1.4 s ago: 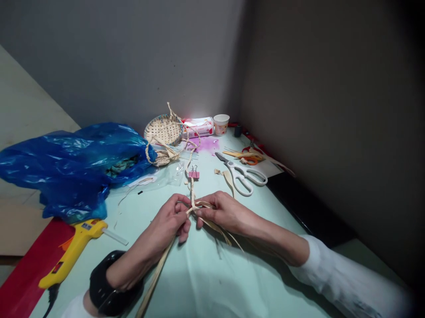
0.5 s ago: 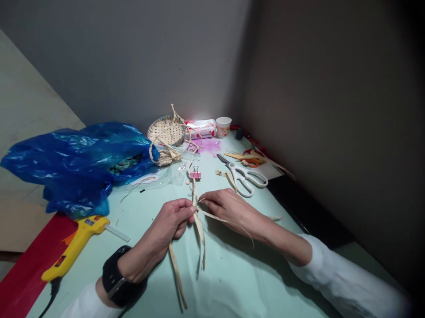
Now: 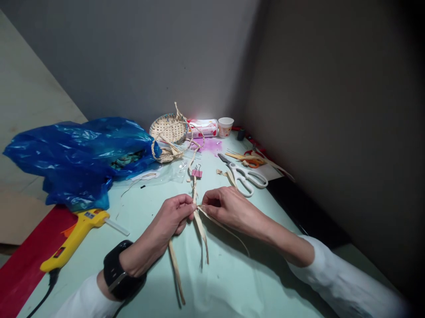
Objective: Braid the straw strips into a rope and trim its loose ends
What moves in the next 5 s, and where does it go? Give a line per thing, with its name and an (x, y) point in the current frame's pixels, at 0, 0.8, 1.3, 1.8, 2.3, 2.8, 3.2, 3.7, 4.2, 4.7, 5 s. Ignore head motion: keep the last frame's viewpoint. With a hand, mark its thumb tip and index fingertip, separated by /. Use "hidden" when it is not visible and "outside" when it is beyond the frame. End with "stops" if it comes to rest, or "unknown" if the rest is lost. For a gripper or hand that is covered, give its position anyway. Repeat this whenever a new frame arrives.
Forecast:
braided straw rope with loose strips: (195, 204) (195, 206) (195, 204) (193, 203) (193, 202) (195, 202) (194, 194) (193, 201) stops
left hand: (199, 203)/(195, 209) (199, 204)/(194, 208) (200, 204)/(196, 212) (197, 204)/(195, 211) (198, 205)/(195, 211) (201, 209)/(199, 210) (199, 212)/(198, 213) (199, 205)/(199, 207) (198, 204)/(193, 199) (197, 207)/(194, 200) (196, 211)/(195, 204)
right hand: (205, 206)/(209, 214) (201, 214)/(204, 222) (208, 213)/(208, 225) (204, 210)/(203, 216) (203, 214)/(204, 215) (208, 213)/(204, 209) (202, 223)/(196, 216) (200, 206)/(203, 203) (192, 210)/(197, 224) (197, 206)/(199, 225) (195, 207)/(200, 226)

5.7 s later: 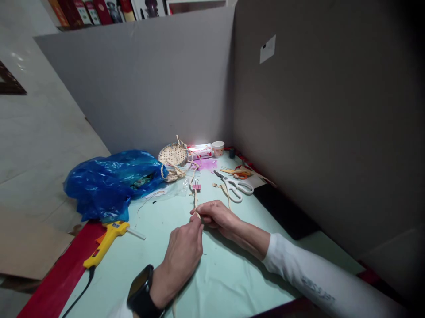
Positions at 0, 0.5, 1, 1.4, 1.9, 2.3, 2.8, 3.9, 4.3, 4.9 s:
left hand: (203, 227)/(206, 230) (208, 209)/(202, 216) (206, 212)/(201, 215) (204, 215)/(203, 220) (202, 214)/(203, 216) (202, 215)/(200, 207) (201, 217)/(201, 210) (206, 227)/(205, 242) (204, 213)/(202, 221) (202, 218)/(196, 227)
right hand: (197, 210)/(191, 217) (199, 210)/(202, 219) (204, 213)/(205, 226) (206, 223)/(202, 227) (206, 201)/(206, 207) (196, 214)/(205, 226) (198, 212)/(204, 228) (196, 212)/(199, 223) (200, 215)/(201, 226) (212, 227)/(207, 230)

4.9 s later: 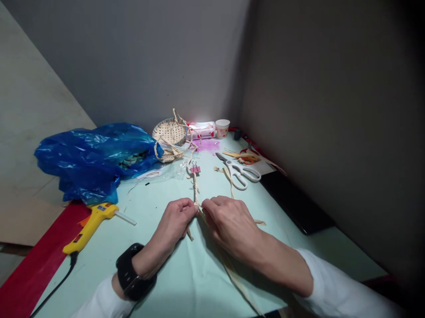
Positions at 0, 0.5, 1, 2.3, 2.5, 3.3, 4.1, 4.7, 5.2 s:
left hand: (201, 205)/(194, 216) (200, 207)/(195, 215) (200, 206)/(199, 217) (197, 210)/(196, 224) (198, 195)/(202, 196) (201, 199)/(202, 207) (206, 202)/(202, 207) (201, 210)/(196, 218) (198, 211)/(191, 223)
right hand: (212, 216)/(207, 218) (204, 232)/(195, 226) (197, 208)/(196, 217) (198, 205)/(197, 216) (200, 204)/(200, 215) (203, 209)/(207, 217) (203, 205)/(200, 217) (209, 222)/(207, 225) (197, 228)/(196, 228)

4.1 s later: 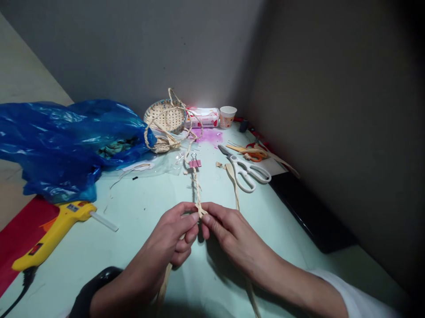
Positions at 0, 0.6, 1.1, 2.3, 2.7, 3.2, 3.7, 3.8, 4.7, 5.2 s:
braided straw rope with loose strips: (198, 202) (194, 205) (189, 206) (195, 214) (194, 211) (193, 212) (190, 212) (191, 212) (190, 213) (192, 210)
left hand: (207, 210)/(201, 213) (200, 218)/(194, 229) (197, 222)/(187, 236) (203, 251)/(203, 255) (211, 227)/(198, 234) (203, 231)/(196, 233) (197, 240)/(196, 233) (197, 239)/(196, 235) (193, 237)/(188, 230) (187, 244)/(194, 250)
right hand: (203, 214)/(198, 228) (210, 234)/(207, 239) (195, 247)/(193, 243) (191, 230)/(188, 229) (191, 230)/(197, 239) (207, 228)/(206, 235) (201, 247)/(200, 253) (200, 251)/(196, 254) (189, 227)/(197, 246) (192, 231)/(190, 247)

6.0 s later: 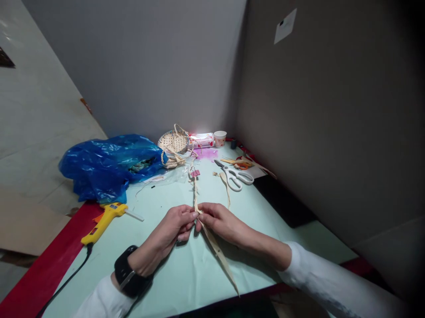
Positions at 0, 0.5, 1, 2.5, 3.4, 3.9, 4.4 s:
braided straw rope with loose strips: (196, 202) (195, 202) (193, 203) (187, 187) (188, 181) stops
pink binder clip: (195, 173) (195, 173) (195, 173) (195, 162) (208, 159) (213, 157) (194, 175)
left hand: (204, 211)/(198, 220) (201, 216)/(193, 224) (199, 219)/(194, 226) (185, 198)/(181, 204) unknown
right hand: (197, 216)/(194, 223) (201, 223)/(204, 227) (197, 236)/(196, 240) (191, 157)/(191, 158) (204, 154)/(209, 157) (209, 151)/(215, 153) (190, 169)/(196, 172)

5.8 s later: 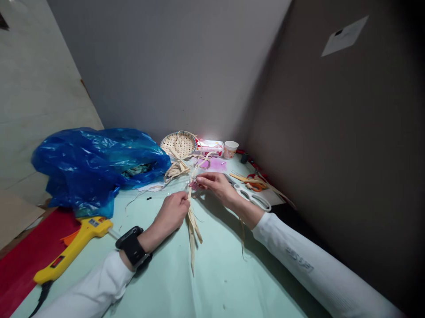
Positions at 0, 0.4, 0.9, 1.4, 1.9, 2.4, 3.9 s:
braided straw rope with loose strips: (189, 196) (192, 196) (196, 197) (198, 200) (197, 199) (198, 204) (200, 206)
pink binder clip: (195, 185) (195, 185) (198, 188) (200, 190) stops
left hand: (190, 203)/(188, 207) (194, 203)/(191, 207) (196, 201)/(194, 208) (200, 205)/(196, 212) (202, 199)/(200, 207) (199, 204)/(197, 211) (198, 205)/(194, 216)
right hand: (195, 179)/(194, 183) (195, 179)/(195, 184) (198, 180)/(199, 188) (201, 183)/(200, 183) (200, 184)/(197, 183) (204, 203)/(201, 206) (204, 206)/(200, 213)

